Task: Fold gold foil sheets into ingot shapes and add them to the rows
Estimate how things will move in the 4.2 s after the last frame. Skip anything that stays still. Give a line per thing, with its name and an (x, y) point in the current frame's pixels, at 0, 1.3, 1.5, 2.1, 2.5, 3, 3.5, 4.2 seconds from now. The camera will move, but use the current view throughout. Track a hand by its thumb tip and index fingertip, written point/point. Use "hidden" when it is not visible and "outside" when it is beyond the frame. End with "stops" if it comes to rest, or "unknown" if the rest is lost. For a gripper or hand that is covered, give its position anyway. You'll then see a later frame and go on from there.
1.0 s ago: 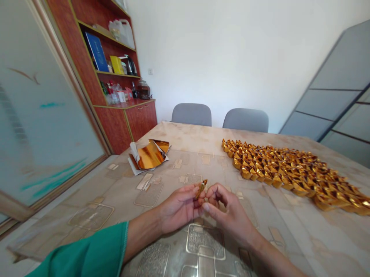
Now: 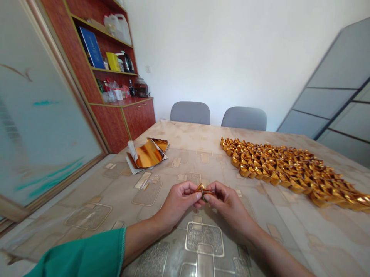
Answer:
folded gold foil ingot: (202, 191) (205, 188) (204, 188) (205, 187) (204, 187) (204, 188) (206, 188) (209, 197)
left hand: (206, 194)/(202, 197) (204, 190)/(199, 192) (204, 190)/(199, 192) (203, 189)/(197, 190) (203, 188)/(198, 190) (203, 187)/(197, 189) (204, 189)/(200, 191) (207, 197)/(206, 198)
right hand: (205, 195)/(206, 198) (206, 195)/(209, 196) (206, 195)/(210, 196) (205, 193)/(208, 194) (204, 194)/(208, 197) (204, 194)/(209, 196) (204, 194)/(211, 197) (214, 191)/(207, 200)

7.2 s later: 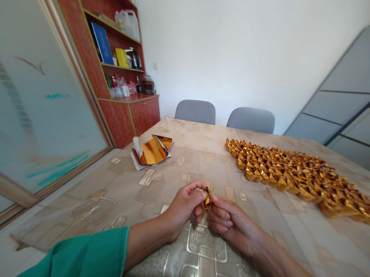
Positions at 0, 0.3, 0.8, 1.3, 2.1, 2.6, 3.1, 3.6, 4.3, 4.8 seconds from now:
folded gold foil ingot: (207, 199) (212, 195) (212, 196) (213, 197) (212, 194) (212, 195) (209, 200) (213, 190) (214, 196) (208, 201)
left hand: (209, 193)/(208, 192) (211, 194)/(209, 188) (208, 193)/(211, 189) (210, 198)/(211, 188) (208, 190)/(211, 188) (210, 194)/(211, 188) (211, 200)/(209, 195) (210, 201)/(209, 183) (208, 192)/(214, 189) (210, 197)/(208, 192)
right hand: (214, 197)/(224, 213) (219, 194)/(225, 211) (218, 193)/(219, 204) (218, 194)/(217, 203) (219, 194)/(219, 205) (219, 194)/(219, 203) (214, 196)/(212, 204) (222, 192)/(221, 199) (222, 194)/(211, 203) (218, 195)/(211, 203)

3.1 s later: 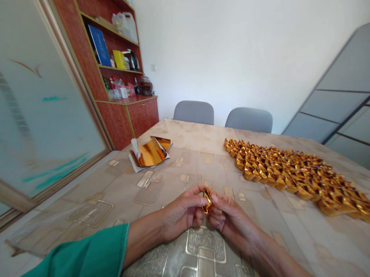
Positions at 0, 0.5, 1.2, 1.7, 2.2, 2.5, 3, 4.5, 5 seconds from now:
folded gold foil ingot: (207, 201) (211, 191) (212, 197) (206, 202) (207, 203) (210, 206) (212, 211) (209, 201) (210, 197)
left hand: (209, 201)/(207, 196) (208, 201)/(207, 183) (206, 193)/(212, 190) (208, 198)/(206, 193) (210, 198)/(205, 195) (207, 197)/(206, 189) (209, 204)/(210, 196) (206, 195)/(206, 190) (205, 194)/(204, 188)
right hand: (213, 197)/(211, 205) (220, 192)/(219, 200) (220, 195)/(209, 203) (216, 196)/(209, 203) (215, 198)/(215, 211) (216, 198)/(219, 215) (219, 197)/(215, 208) (215, 196)/(216, 208) (216, 190)/(211, 202)

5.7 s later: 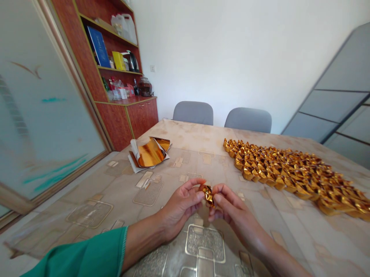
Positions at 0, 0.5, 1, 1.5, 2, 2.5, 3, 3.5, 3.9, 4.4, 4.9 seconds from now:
folded gold foil ingot: (208, 195) (209, 200) (210, 201) (212, 200) (211, 199) (211, 200) (209, 198) (205, 184) (210, 191) (209, 191) (208, 196)
left hand: (206, 195)/(204, 182) (209, 201)/(209, 189) (210, 201)/(208, 195) (208, 197)/(211, 195) (208, 195)/(211, 191) (208, 197)/(209, 193) (207, 194)/(210, 189) (202, 188)/(201, 181) (207, 197)/(201, 189) (207, 194)/(203, 188) (209, 199)/(206, 192)
right hand: (216, 195)/(214, 198) (211, 196)/(213, 199) (210, 194)/(215, 199) (212, 194)/(213, 197) (208, 197)/(213, 197) (211, 194)/(214, 196) (211, 196)/(213, 194) (216, 194)/(212, 193) (211, 199)/(212, 195) (210, 200)/(215, 199) (216, 194)/(214, 204)

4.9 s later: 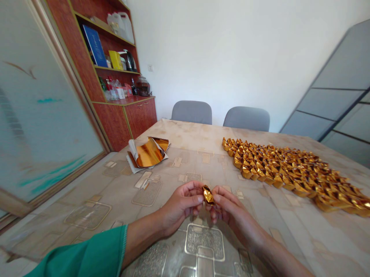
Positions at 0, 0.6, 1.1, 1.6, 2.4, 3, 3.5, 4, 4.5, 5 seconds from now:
folded gold foil ingot: (208, 195) (210, 203) (209, 204) (210, 204) (210, 205) (209, 208) (210, 199) stops
left hand: (208, 198)/(205, 191) (205, 196)/(205, 196) (204, 198)/(202, 193) (205, 199)/(204, 194) (203, 197)/(204, 194) (206, 200)/(206, 197) (209, 203)/(209, 191) (212, 209)/(213, 195) stops
right hand: (215, 193)/(213, 203) (209, 200)/(210, 203) (207, 201)/(210, 202) (205, 199)/(209, 203) (206, 198)/(209, 202) (206, 199)/(210, 205) (209, 195)/(209, 199) (208, 203)/(209, 201) (209, 206)/(206, 200) (207, 200)/(207, 200)

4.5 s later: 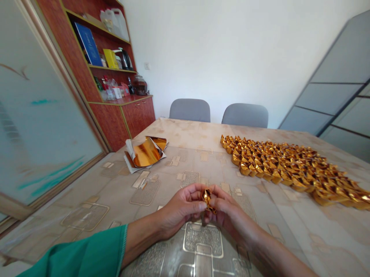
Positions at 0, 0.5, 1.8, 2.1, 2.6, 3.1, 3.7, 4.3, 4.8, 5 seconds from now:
folded gold foil ingot: (208, 200) (208, 200) (208, 199) (210, 198) (208, 187) (316, 202) (320, 197) hidden hidden hidden
left hand: (210, 206)/(211, 193) (210, 207)/(211, 194) (206, 197)/(203, 192) (207, 198)/(204, 194) (204, 190)/(202, 183) (198, 186)/(200, 183) (197, 184)/(198, 182) (157, 153)/(164, 151) (157, 162)/(157, 157) (157, 159)/(156, 160)
right hand: (206, 204)/(203, 198) (205, 198)/(204, 198) (208, 197)/(209, 196) (207, 196)/(208, 198) (213, 192)/(211, 192) (316, 208)/(315, 205) (320, 198)/(320, 196) (261, 185)/(257, 185) (208, 194)/(206, 199) (211, 194)/(208, 198)

